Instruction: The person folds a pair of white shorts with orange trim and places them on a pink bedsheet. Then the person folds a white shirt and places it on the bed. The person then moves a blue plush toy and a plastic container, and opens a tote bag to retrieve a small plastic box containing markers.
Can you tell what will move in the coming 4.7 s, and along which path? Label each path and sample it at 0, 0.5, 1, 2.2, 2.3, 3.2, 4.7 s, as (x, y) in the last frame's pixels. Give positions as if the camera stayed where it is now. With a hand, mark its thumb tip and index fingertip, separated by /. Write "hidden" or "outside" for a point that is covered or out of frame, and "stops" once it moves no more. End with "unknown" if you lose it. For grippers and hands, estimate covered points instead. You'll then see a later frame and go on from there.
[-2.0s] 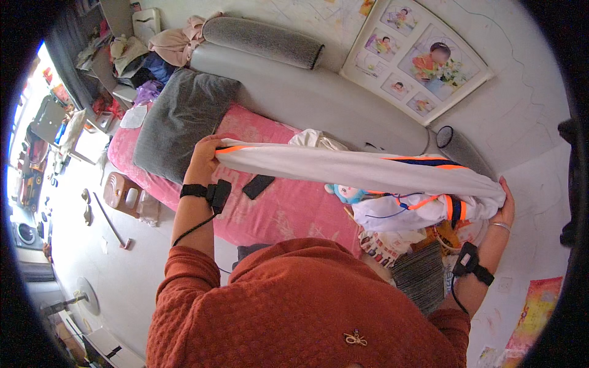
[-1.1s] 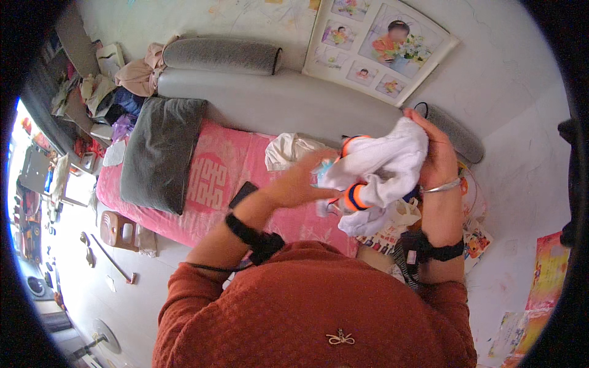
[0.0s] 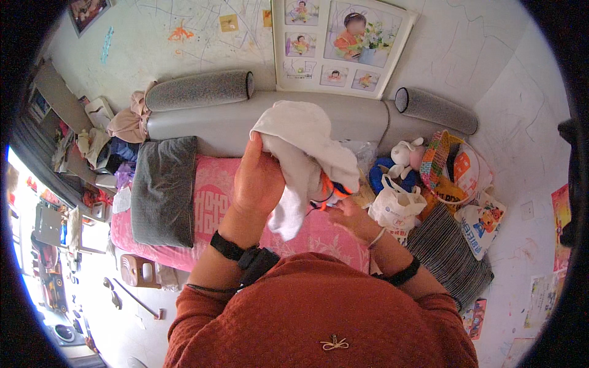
white pants with orange and navy trim: (304, 161) (324, 175) (324, 174) (283, 188) (277, 202) (291, 183) (276, 189)
left hand: (254, 130)/(283, 117) (250, 153)/(267, 153) (244, 159)/(252, 155) (322, 174)/(316, 160) (322, 176)/(318, 162) (315, 163)/(316, 152) (302, 182)/(297, 176)
right hand: (324, 210)/(325, 189) (408, 126)/(383, 118) (396, 122)/(373, 113) (306, 170)/(298, 172) (301, 187)/(301, 196) (294, 208)/(294, 202) (285, 231)/(280, 219)

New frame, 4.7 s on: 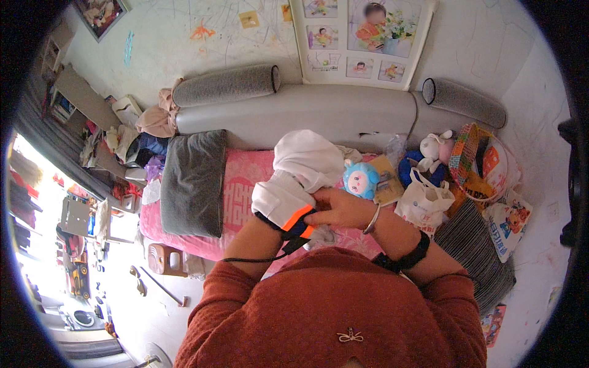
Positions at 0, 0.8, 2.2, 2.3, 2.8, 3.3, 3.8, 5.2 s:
white pants with orange and navy trim: (299, 179) (358, 154) (331, 165) (331, 165) (330, 182) (338, 197) (332, 197) (329, 196)
left hand: (326, 174)/(321, 167) (183, 174)/(187, 168) (322, 125)/(318, 101) (319, 124)/(315, 101) (310, 168)/(306, 149) (335, 181)/(343, 168) (329, 181)/(337, 168) (325, 179)/(332, 165)
right hand: (306, 222)/(302, 210) (479, 99)/(469, 99) (364, 150)/(370, 134) (360, 150)/(365, 135) (349, 155)/(337, 154) (341, 170)/(335, 162) (333, 164)/(330, 157) (329, 162)/(324, 154)

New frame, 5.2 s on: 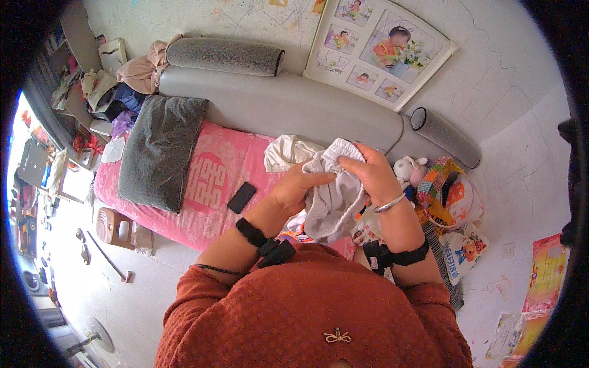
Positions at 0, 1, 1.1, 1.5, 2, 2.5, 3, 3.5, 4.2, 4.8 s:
white pants with orange and navy trim: (331, 193) (332, 195) (332, 195) (328, 187) (339, 165) (367, 141) (375, 143) (373, 128) (373, 128) (366, 162)
left hand: (332, 175)/(338, 163) (332, 177)/(341, 164) (332, 178)/(340, 164) (318, 160)/(325, 153) (297, 111)/(303, 106) (318, 39)/(314, 44) (344, 56)/(336, 41) (338, 45)/(335, 33) (338, 36)/(335, 28) (383, 121)/(372, 93)
right hand: (342, 160)/(336, 151) (343, 161)/(337, 154) (344, 161)/(337, 154) (346, 167)/(340, 157) (398, 160)/(392, 151) (450, 97)/(436, 93) (430, 127)/(448, 86) (433, 129)/(441, 110) (462, 112)/(465, 96) (406, 106)/(398, 96)

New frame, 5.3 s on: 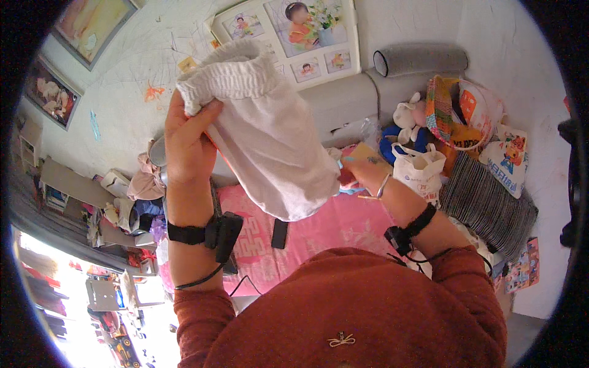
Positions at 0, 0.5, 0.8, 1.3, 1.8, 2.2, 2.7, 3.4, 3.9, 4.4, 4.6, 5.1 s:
white pants with orange and navy trim: (267, 138) (253, 143) (260, 139) (229, 147) (235, 170) (335, 253) (340, 237) (344, 252) (317, 251) (251, 228) (243, 214) (243, 214)
left hand: (214, 102)/(206, 74) (173, 110)/(169, 90) (150, 117)/(150, 99) (112, 131)/(114, 114) (140, 111)/(138, 107) (317, 257)/(326, 238) (316, 248)/(328, 244) (330, 232)/(335, 231) (296, 246)/(297, 242) (221, 226)/(217, 221) (227, 234)/(224, 230) (290, 280)/(292, 279)
right hand: (335, 168)/(335, 170) (339, 143)/(325, 141) (345, 116)/(339, 109) (352, 150)/(352, 136) (307, 228)/(296, 226) (326, 232)/(312, 238) (365, 201)/(355, 205) (356, 249)/(345, 236) (351, 222)/(354, 221) (326, 244)/(332, 244) (314, 244)/(322, 243) (303, 211)/(305, 201)

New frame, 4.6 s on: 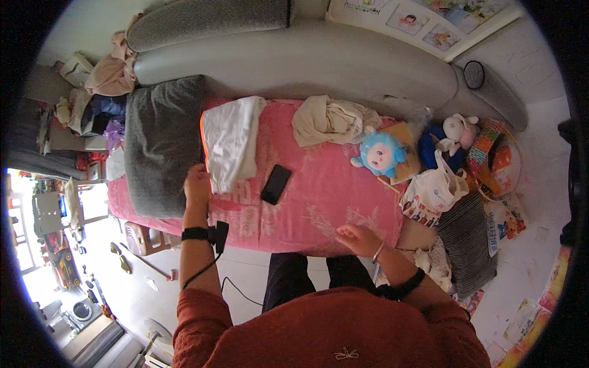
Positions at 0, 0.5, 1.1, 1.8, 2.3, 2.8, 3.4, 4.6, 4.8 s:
plain cream garment: (333, 121) (333, 121) (328, 119) (368, 233) (413, 186) (448, 230) (430, 205) (422, 188) (416, 186)
left hand: (212, 176)/(207, 168) (277, 250)/(278, 247) (274, 253)/(275, 250) (352, 189)/(354, 155) (416, 129)/(447, 99) (419, 211)/(430, 175) (424, 209)/(425, 172) (245, 165)/(294, 141) (243, 172)/(295, 141)
right hand: (338, 235)/(340, 231) (313, 167)/(316, 155) (317, 152)/(318, 148) (382, 188)/(381, 175) (458, 166)/(464, 147) (515, 196)/(501, 180) (555, 186)/(537, 146) (515, 158)/(501, 141) (510, 156)/(495, 139)

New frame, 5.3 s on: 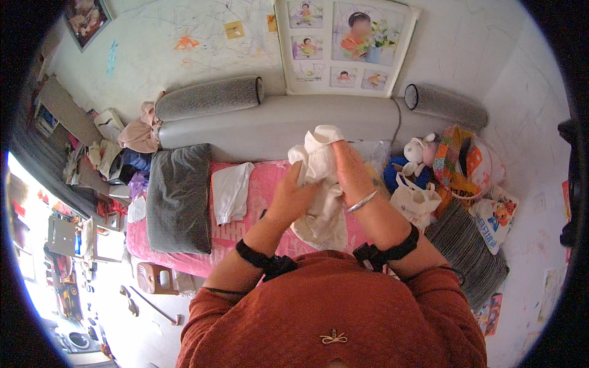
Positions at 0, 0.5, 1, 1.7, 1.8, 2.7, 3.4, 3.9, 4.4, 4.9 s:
plain cream garment: (320, 189) (304, 186) (314, 201) (332, 176) (340, 165) (332, 177) (324, 224) (343, 204) (318, 193) (318, 183)
left hand: (319, 180)/(309, 162) (261, 153)/(282, 150) (299, 174)/(311, 163) (235, 170)/(250, 161) (207, 171)/(218, 162) (185, 172)/(199, 162) (335, 207)/(345, 195) (309, 226)/(317, 203) (294, 152)/(298, 146) (262, 136)/(250, 124)
right hand: (328, 151)/(324, 137) (365, 143)/(365, 145) (299, 202)/(290, 187) (382, 157)/(361, 144) (442, 135)/(427, 123) (472, 145)/(465, 143) (331, 185)/(328, 173) (361, 162)/(360, 155) (360, 184)/(350, 167) (397, 145)/(403, 135)

